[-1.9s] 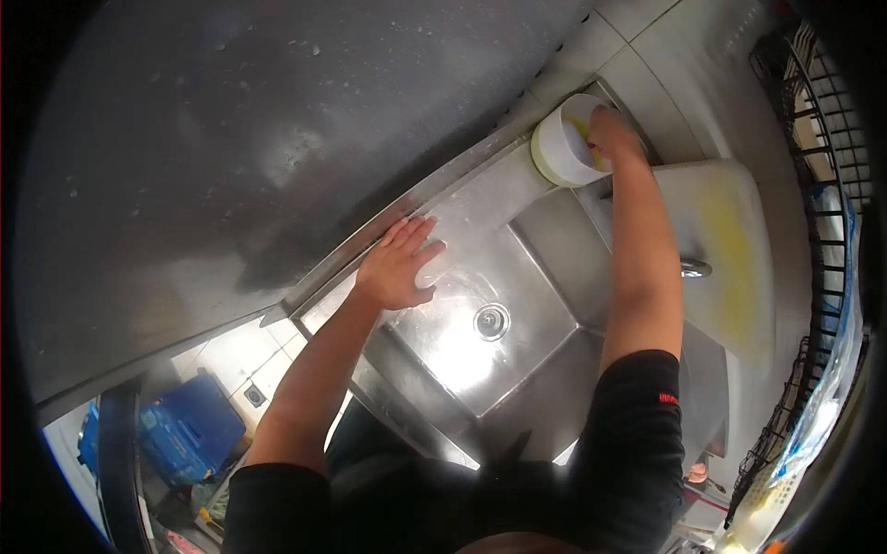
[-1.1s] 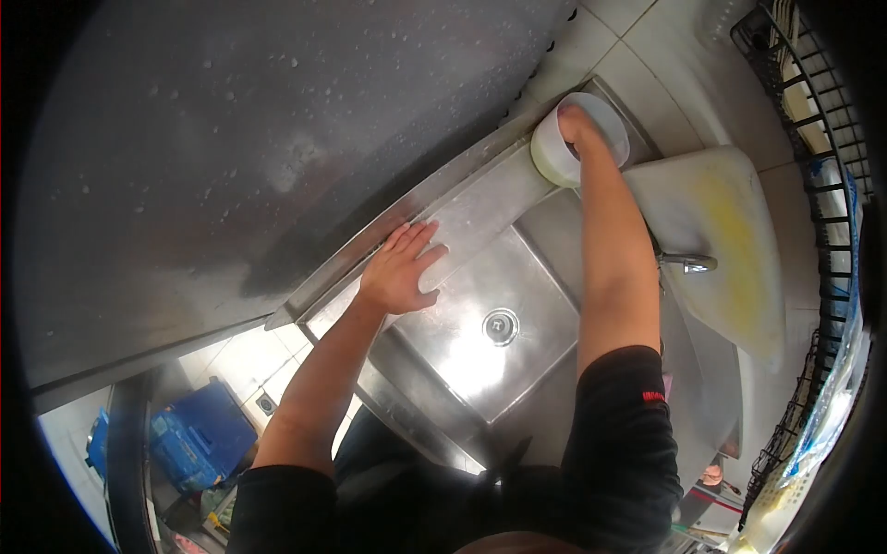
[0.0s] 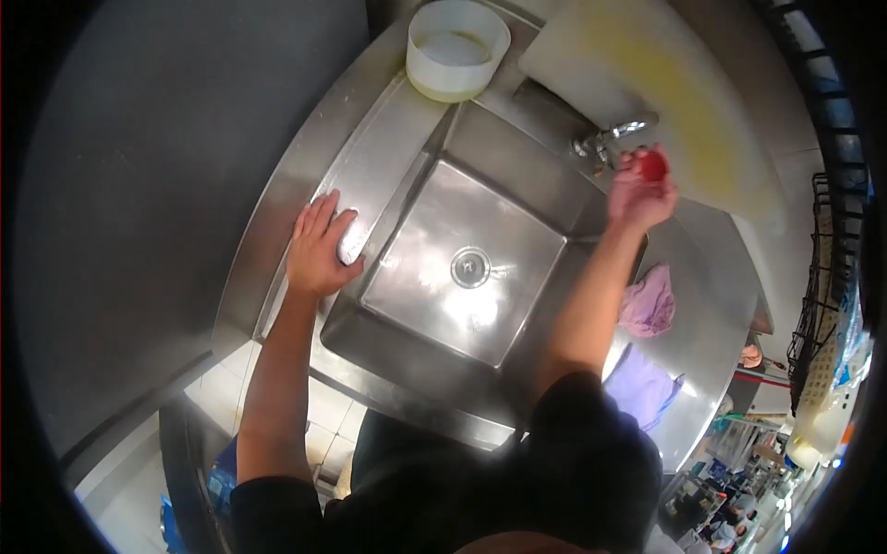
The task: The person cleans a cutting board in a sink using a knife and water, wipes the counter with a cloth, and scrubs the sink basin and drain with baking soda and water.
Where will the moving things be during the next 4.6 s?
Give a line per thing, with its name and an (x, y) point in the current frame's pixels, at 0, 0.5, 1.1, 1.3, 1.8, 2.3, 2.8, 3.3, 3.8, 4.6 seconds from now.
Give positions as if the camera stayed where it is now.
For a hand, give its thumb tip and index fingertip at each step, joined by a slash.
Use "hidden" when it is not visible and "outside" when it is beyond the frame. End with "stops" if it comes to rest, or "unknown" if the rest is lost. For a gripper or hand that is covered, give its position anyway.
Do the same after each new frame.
small red plastic cap: (653, 166) (484, 195) (469, 193) (470, 187) (477, 186) (485, 194) (610, 188) hidden hidden (491, 271)
chrome faucet lever: (610, 161) (596, 173) (596, 173) (596, 173) (596, 173) (596, 173) (605, 163) stops
right hand: (661, 171)/(650, 145) (493, 186)/(486, 182) (466, 191)/(464, 186) (466, 187)/(470, 178) (475, 187)/(474, 181) (484, 180)/(482, 173) (607, 181)/(606, 166) (497, 322)/(494, 317) (446, 197)/(452, 180) (490, 279)/(481, 271)

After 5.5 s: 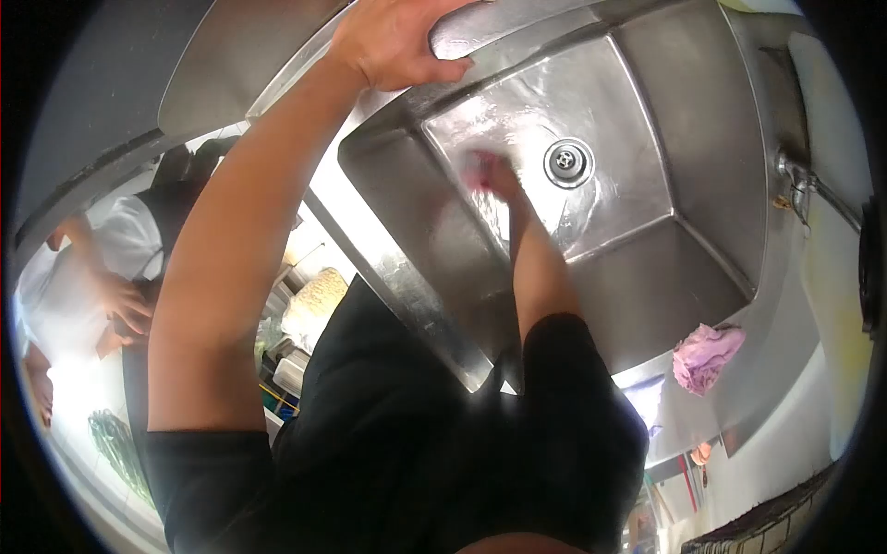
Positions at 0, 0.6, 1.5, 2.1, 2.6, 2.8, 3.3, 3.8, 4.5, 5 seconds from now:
small red plastic cap: (484, 172) (501, 155) (527, 130) (554, 182) (571, 223) (565, 182) (558, 189) (556, 188) (567, 64) (649, 201)
left hand: (452, 62)/outside (455, 64)/outside (455, 64)/outside (457, 61)/outside (456, 63)/outside (454, 66)/outside (453, 66)/outside (454, 64)/outside (452, 51)/outside (460, 44)/outside
right hand: (478, 164)/(471, 155) (578, 220)/(586, 215) (525, 126)/(530, 115) (502, 218)/(500, 219) (575, 204)/(575, 203) (550, 187)/(554, 180) (558, 190)/(562, 187) (557, 190)/(558, 186) (573, 65)/(575, 54) (656, 198)/(664, 196)

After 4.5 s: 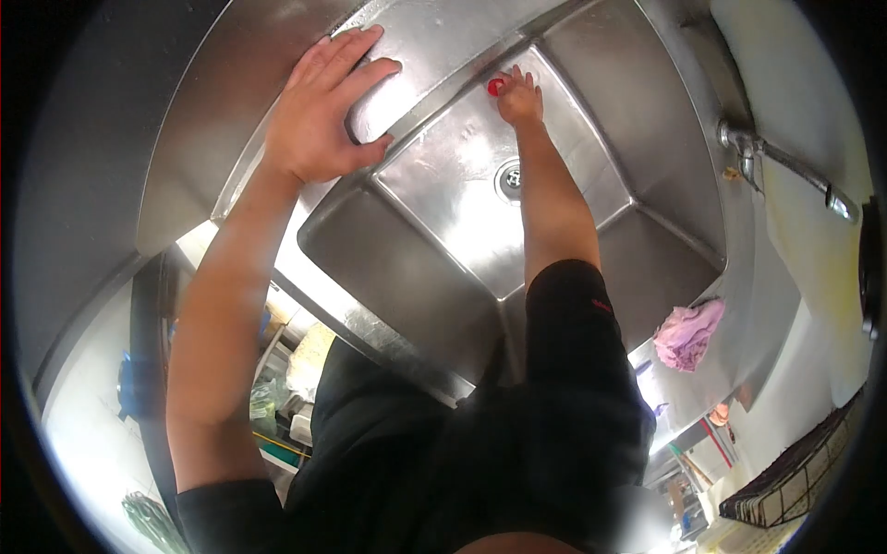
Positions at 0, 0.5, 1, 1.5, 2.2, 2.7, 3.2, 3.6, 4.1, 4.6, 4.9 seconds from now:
small red plastic cap: (496, 87) (606, 195) (534, 197) (503, 204) (515, 179) stops
left hand: (371, 132)/(395, 66) (375, 124)/(395, 63) (370, 149)/(385, 66) (375, 144)/(389, 69) (376, 143)/(388, 72) (378, 145)/(387, 72) (376, 135)/(397, 73) (378, 141)/(391, 73) (441, 228)/(441, 174) outside unknown
right hand: (501, 88)/(502, 75) (612, 192)/(619, 187) (544, 195)/(550, 191) (505, 198)/(499, 196) (526, 192)/(531, 192) (510, 194)/(519, 175) (722, 215)/(721, 203) (601, 229)/(590, 227) (478, 469)/(486, 461) (474, 499)/(481, 495) (470, 496)/(479, 491)

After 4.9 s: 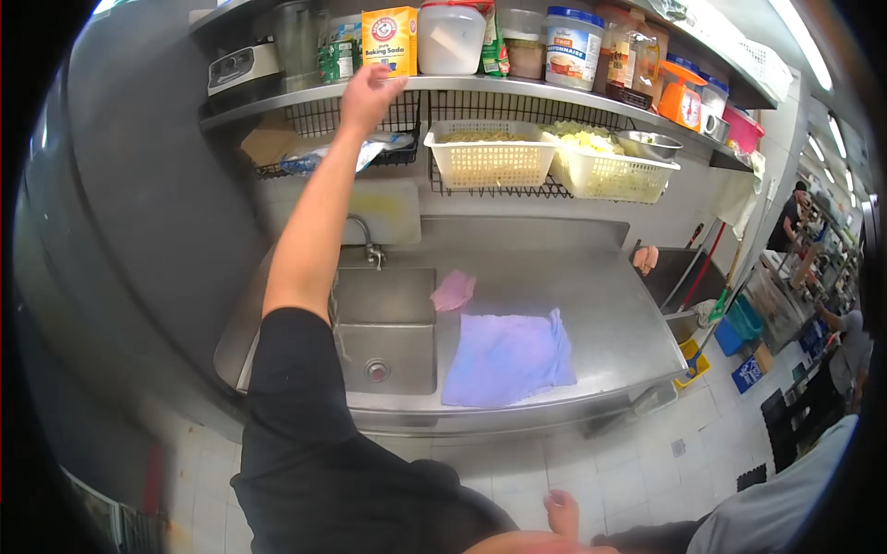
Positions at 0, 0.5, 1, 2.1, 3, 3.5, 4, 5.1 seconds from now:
orange baking soda box: (389, 42) (389, 45) (396, 54) (358, 302) (334, 295) (332, 294) (335, 296) (341, 293)
left hand: (406, 83)/(388, 73) (388, 46)/(379, 44) (392, 45)/(390, 37) (326, 297)/(338, 292) (325, 307)/(334, 299) (327, 310)/(334, 303) (329, 311)/(338, 302) (336, 315)/(345, 309)
right hand: (548, 498)/(557, 491) (491, 404)/(502, 395) (437, 323)/(447, 316) (356, 307)/(372, 291) (337, 299)/(353, 284) (333, 298)/(350, 281) (337, 299)/(354, 286) (343, 292)/(359, 284)

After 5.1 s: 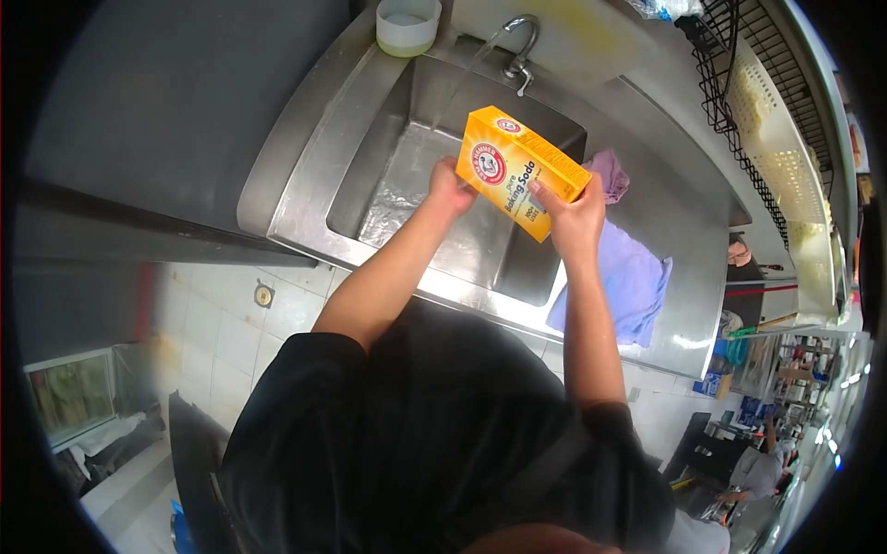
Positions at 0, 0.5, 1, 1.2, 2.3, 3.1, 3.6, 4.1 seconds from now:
orange baking soda box: (523, 172) (518, 177) (557, 199) (555, 203) (528, 166) (533, 166) (516, 159) (509, 169)
left hand: (462, 160)/(478, 155) (457, 159)/(475, 152) (466, 160)/(477, 154) (470, 166)/(483, 163) (456, 152)/(471, 146) (455, 159)/(468, 156) (448, 157)/(459, 153) (458, 151)/(475, 143)
right hand: (536, 183)/(563, 178) (532, 186)/(562, 177) (579, 216)/(558, 199) (571, 221)/(551, 202) (551, 174)/(574, 169) (564, 181)/(571, 173) (523, 175)/(561, 165) (517, 183)/(556, 170)

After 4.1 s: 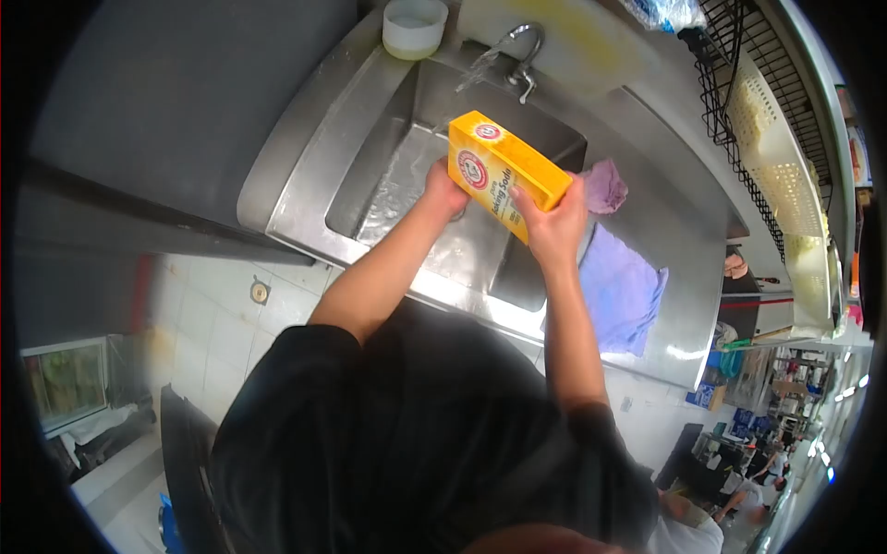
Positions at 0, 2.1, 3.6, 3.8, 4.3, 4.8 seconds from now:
left hand: (459, 155)/(475, 148) (429, 158)/(418, 163) (496, 243)/(491, 242) (486, 257)/(481, 256) (408, 183)/(400, 181) (495, 248)/(493, 248)

